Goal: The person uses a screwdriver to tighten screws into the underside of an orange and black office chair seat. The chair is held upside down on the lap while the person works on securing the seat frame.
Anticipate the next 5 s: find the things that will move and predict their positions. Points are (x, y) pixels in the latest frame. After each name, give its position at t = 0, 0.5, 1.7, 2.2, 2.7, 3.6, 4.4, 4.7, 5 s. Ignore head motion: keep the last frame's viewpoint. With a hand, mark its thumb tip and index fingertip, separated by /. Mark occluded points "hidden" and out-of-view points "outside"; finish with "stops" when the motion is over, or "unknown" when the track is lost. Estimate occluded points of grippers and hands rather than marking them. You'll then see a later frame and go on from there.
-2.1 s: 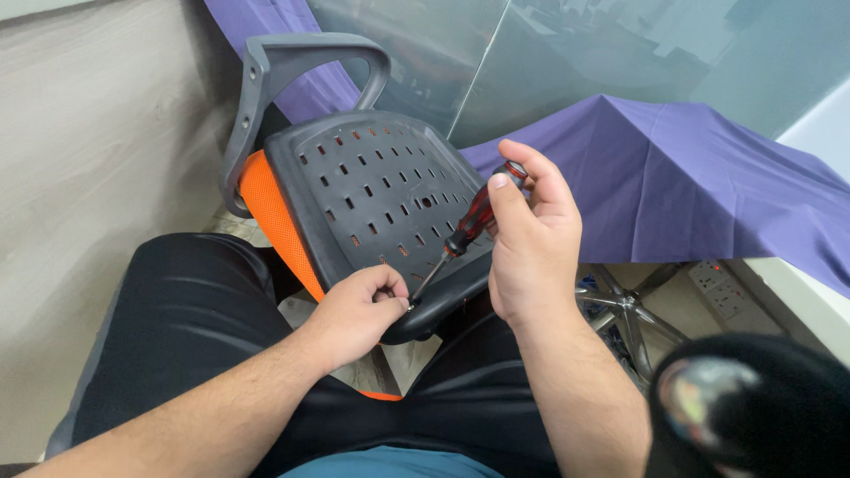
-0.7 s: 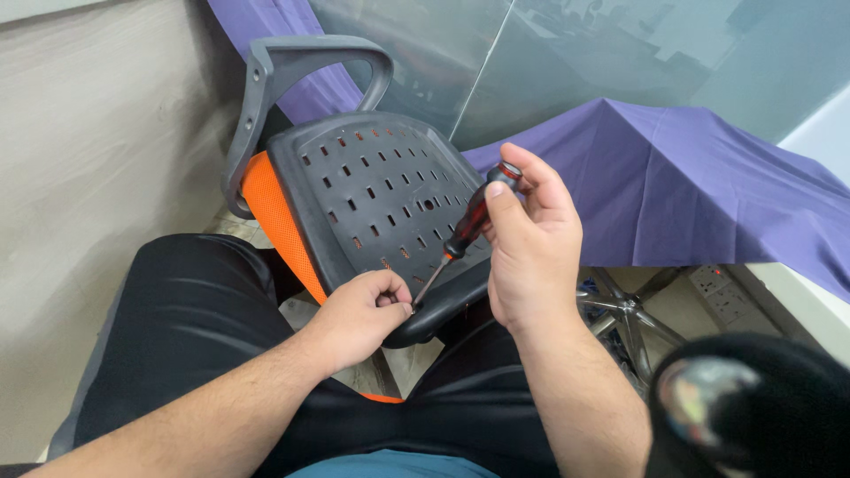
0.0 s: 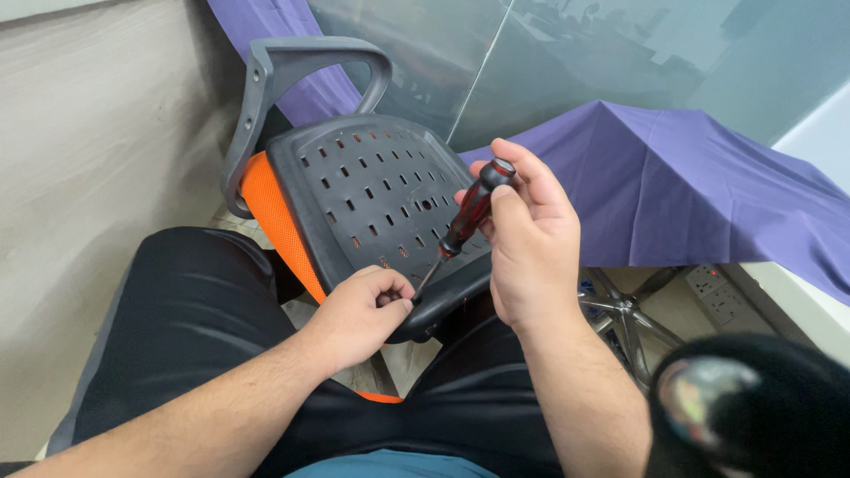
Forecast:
red and black screwdriver: (462, 226) (470, 225) (473, 224) (476, 224) (465, 220) (492, 209) (507, 199) (512, 202) (512, 205)
orange and black office chair seat with armrests: (379, 215) (379, 215) (380, 207) (378, 207) (383, 206) (375, 210) (385, 196) (388, 189) (388, 186)
left hand: (409, 308)/(409, 306) (409, 301)/(405, 303) (432, 324)/(405, 302) (434, 325)/(409, 299) (425, 312)/(399, 291) (394, 299)/(389, 241) (364, 238)/(374, 219) (407, 230)/(421, 211) (423, 222)/(441, 213)
right hand: (499, 188)/(497, 148) (507, 197)/(509, 142) (496, 202)/(510, 150) (501, 198)/(517, 148) (479, 199)/(499, 149) (511, 189)/(558, 129) (525, 201)/(548, 162) (524, 207)/(548, 168) (525, 208)/(548, 171)

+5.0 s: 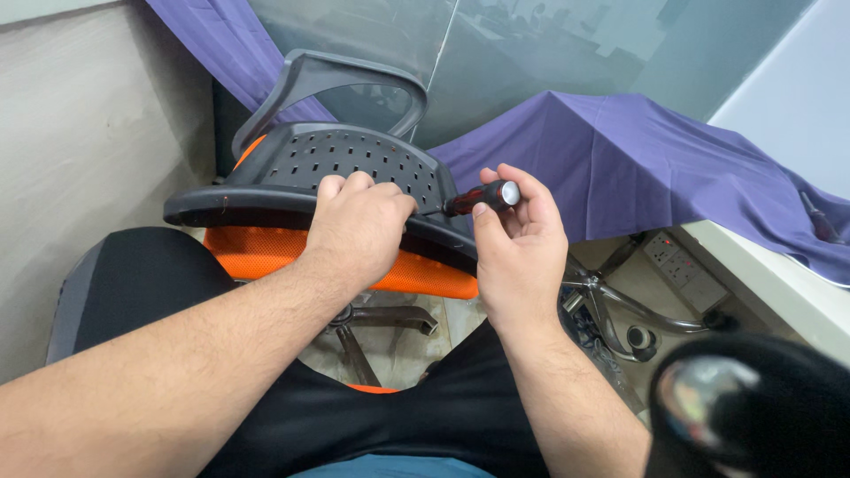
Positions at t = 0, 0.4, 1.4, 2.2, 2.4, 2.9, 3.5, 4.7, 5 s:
red and black screwdriver: (467, 203) (465, 209) (476, 238) (456, 229) (449, 222) (445, 219) (446, 221) (421, 214) (416, 218)
orange and black office chair seat with armrests: (349, 193) (346, 193) (348, 200) (338, 203) stops
left hand: (386, 226)/(404, 217) (360, 232)/(374, 213) (395, 261)/(379, 242) (388, 296)/(369, 275) (384, 283)/(372, 275) (386, 272)/(387, 275) (380, 275)/(375, 279) (378, 275)/(364, 272) (385, 272)/(372, 267)
right hand: (480, 205)/(498, 169) (479, 205)/(498, 171) (510, 210)/(518, 181) (495, 202)/(503, 176) (486, 194)/(491, 164) (480, 190)/(482, 158) (481, 192)/(485, 162) (444, 191)/(452, 151) (426, 196)/(448, 148)

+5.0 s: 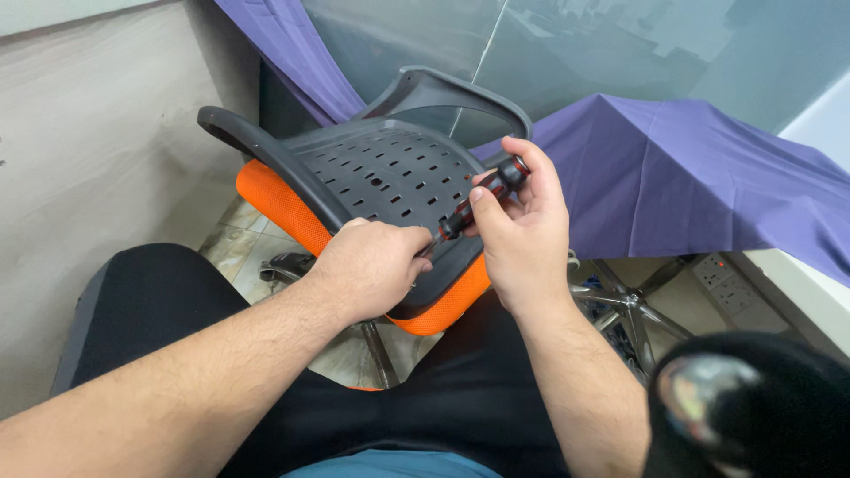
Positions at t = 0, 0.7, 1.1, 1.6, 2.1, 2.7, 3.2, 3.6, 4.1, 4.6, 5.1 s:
red and black screwdriver: (465, 212) (467, 215) (468, 217) (477, 217) (486, 222) (486, 217) (481, 218) (473, 217) (450, 205) stops
left hand: (430, 265)/(416, 260) (431, 267)/(418, 263) (434, 270)/(419, 261) (427, 278)/(409, 269) (414, 287)/(396, 282) (412, 272)/(391, 261) (408, 261)/(391, 265) (409, 263)/(388, 265) (433, 231)/(440, 224) (434, 248)/(420, 226) (444, 234)/(437, 228)
right hand: (477, 190)/(503, 141) (487, 195)/(507, 146) (489, 197)/(510, 147) (499, 193)/(520, 143) (507, 194)/(532, 156) (515, 192)/(542, 159) (507, 193)/(535, 159) (496, 192)/(522, 151) (467, 191)/(481, 129) (488, 165)/(492, 129) (493, 168)/(482, 133)

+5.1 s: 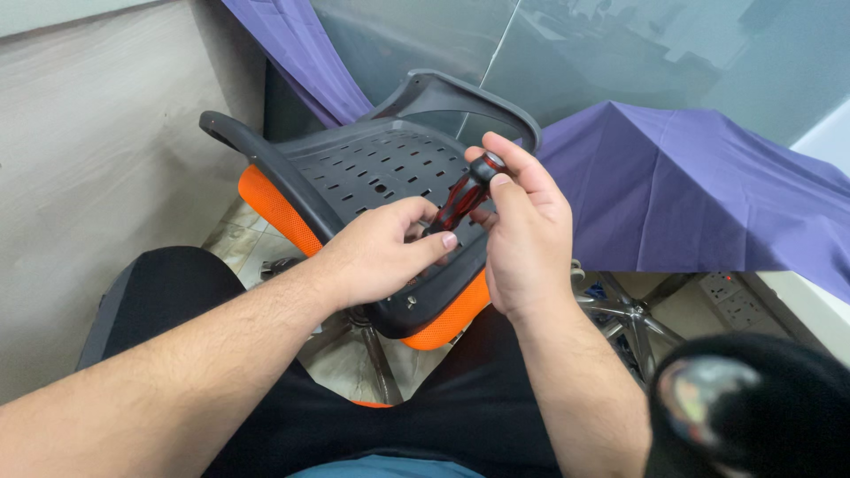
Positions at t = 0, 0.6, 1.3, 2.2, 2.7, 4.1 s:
right hand: (501, 177)/(491, 142) (492, 161)/(489, 130) (491, 153)/(484, 128) (488, 159)/(479, 131) stops

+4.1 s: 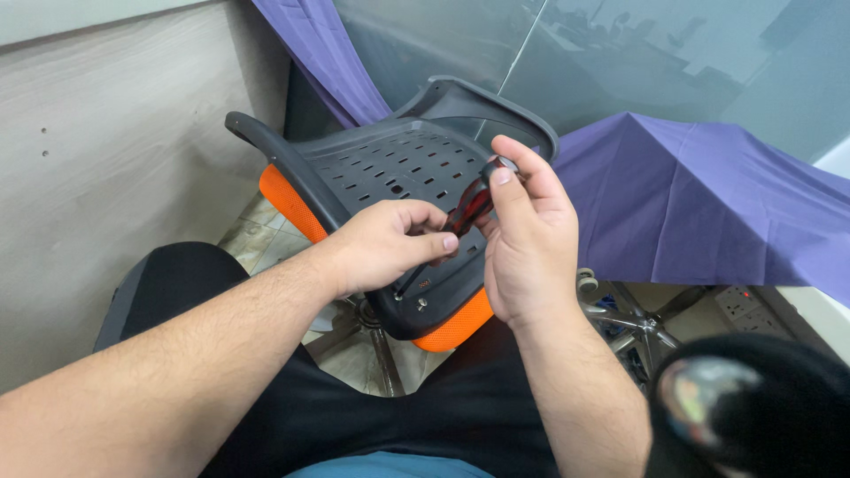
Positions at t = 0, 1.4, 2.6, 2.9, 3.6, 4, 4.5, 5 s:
right hand: (504, 171)/(500, 140) (509, 178)/(508, 143) (493, 180)/(508, 139) (501, 182)/(512, 146) (502, 173)/(509, 141) (511, 181)/(519, 143) (510, 175)/(515, 141) (502, 177)/(514, 138)

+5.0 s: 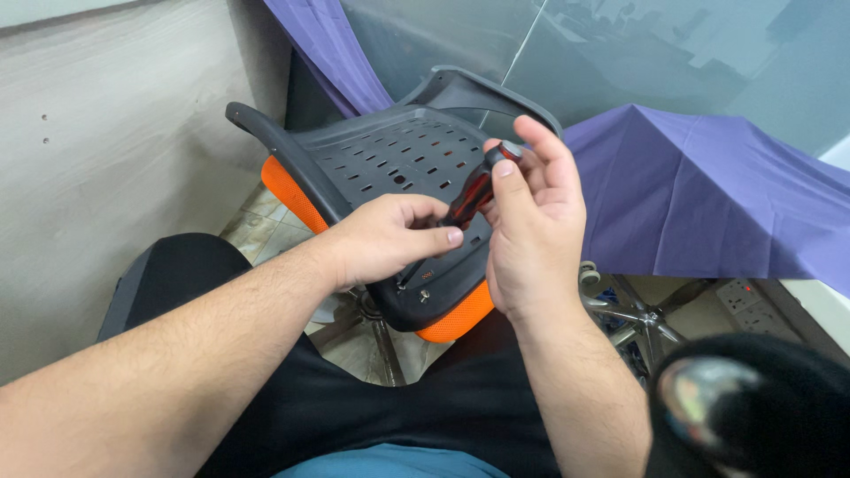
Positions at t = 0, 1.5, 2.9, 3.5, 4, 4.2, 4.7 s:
right hand: (507, 167)/(519, 127) (514, 164)/(510, 133) (525, 162)/(522, 128) (523, 163)/(520, 129) (516, 155)/(516, 123) (527, 164)/(519, 131) (522, 158)/(527, 126)

